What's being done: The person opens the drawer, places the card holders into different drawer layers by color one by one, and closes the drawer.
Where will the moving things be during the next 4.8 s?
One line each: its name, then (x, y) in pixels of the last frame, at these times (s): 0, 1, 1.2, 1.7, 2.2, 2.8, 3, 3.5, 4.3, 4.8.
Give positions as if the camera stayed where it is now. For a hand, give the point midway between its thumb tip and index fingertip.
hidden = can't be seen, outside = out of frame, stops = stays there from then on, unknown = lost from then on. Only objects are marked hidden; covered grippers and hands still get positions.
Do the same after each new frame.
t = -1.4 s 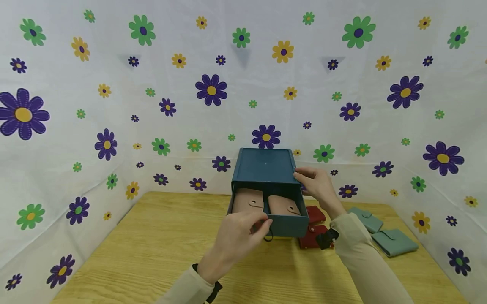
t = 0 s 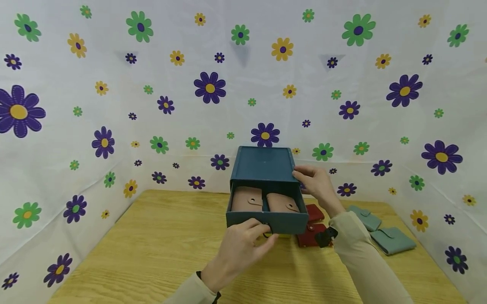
blue drawer: (267, 213) (265, 199) (265, 198) (264, 195) stops
left hand: (265, 230) (262, 212) (262, 212) (261, 204) (259, 198) (259, 194) (258, 193) (259, 194) (249, 190) (241, 185)
right hand: (284, 168) (283, 168) (283, 168) (283, 169) (284, 169) (284, 169) (284, 169) (284, 169) (288, 175) (289, 181)

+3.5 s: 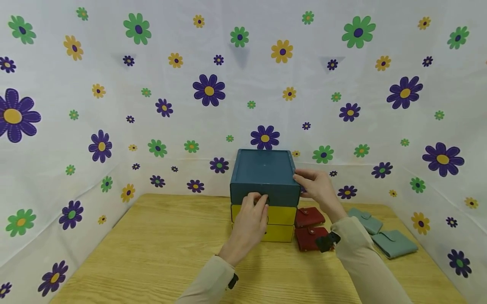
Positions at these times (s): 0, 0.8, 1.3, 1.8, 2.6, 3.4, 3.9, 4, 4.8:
left hand: (259, 197) (249, 194) (241, 188) (234, 181) stops
right hand: (285, 171) (289, 178) (289, 184) (288, 196) (269, 218) (255, 219) (256, 223) (255, 223) (257, 234)

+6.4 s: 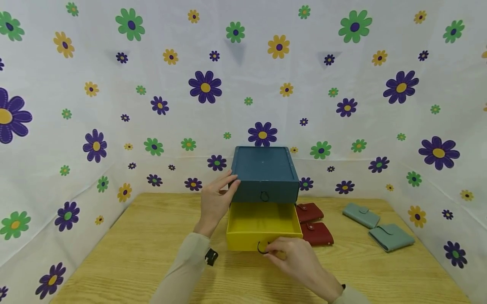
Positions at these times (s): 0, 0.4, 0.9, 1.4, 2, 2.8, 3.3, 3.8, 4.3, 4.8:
right hand: (256, 248) (256, 252) (255, 255) (266, 237) (286, 214) (301, 216) (300, 226) (302, 232) stops

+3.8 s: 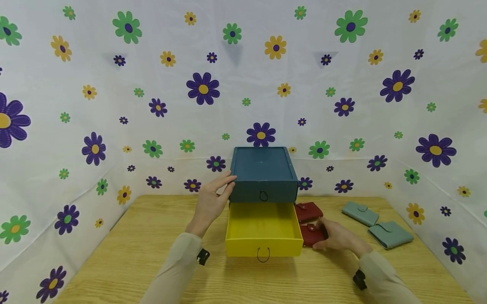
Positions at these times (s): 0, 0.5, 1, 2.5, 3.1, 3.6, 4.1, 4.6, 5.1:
red card holder: (313, 235) (313, 238) (314, 237) (316, 217) (297, 226) (282, 228) (264, 226) (254, 229) (245, 230)
right hand: (301, 232) (305, 238) (304, 235) (309, 212) (291, 220) (275, 223) (256, 222) (240, 223) (239, 221)

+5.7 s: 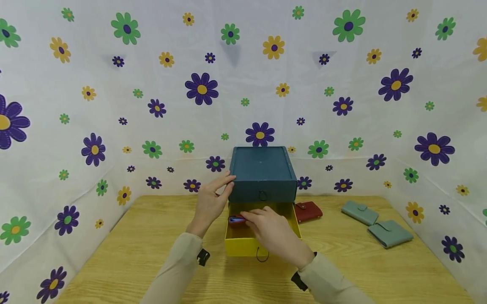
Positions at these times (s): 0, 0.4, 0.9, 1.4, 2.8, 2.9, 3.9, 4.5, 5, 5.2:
right hand: (236, 216) (237, 219) (240, 217) (249, 211) (291, 195) (292, 195) (292, 207) (293, 213) (297, 217) (299, 219)

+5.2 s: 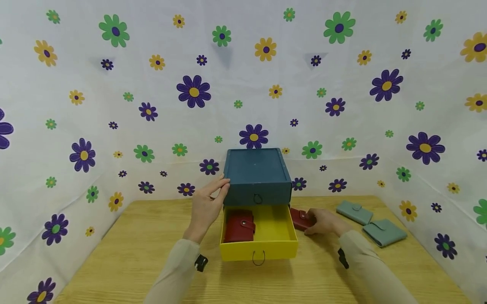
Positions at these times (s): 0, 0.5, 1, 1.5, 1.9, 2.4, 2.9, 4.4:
red card holder: (302, 219) (304, 222) (304, 222) (307, 216) (312, 213) (314, 208) (313, 212) (280, 225)
right hand: (294, 221) (294, 224) (295, 223) (297, 214) (303, 210) (311, 205) (310, 207) (276, 220)

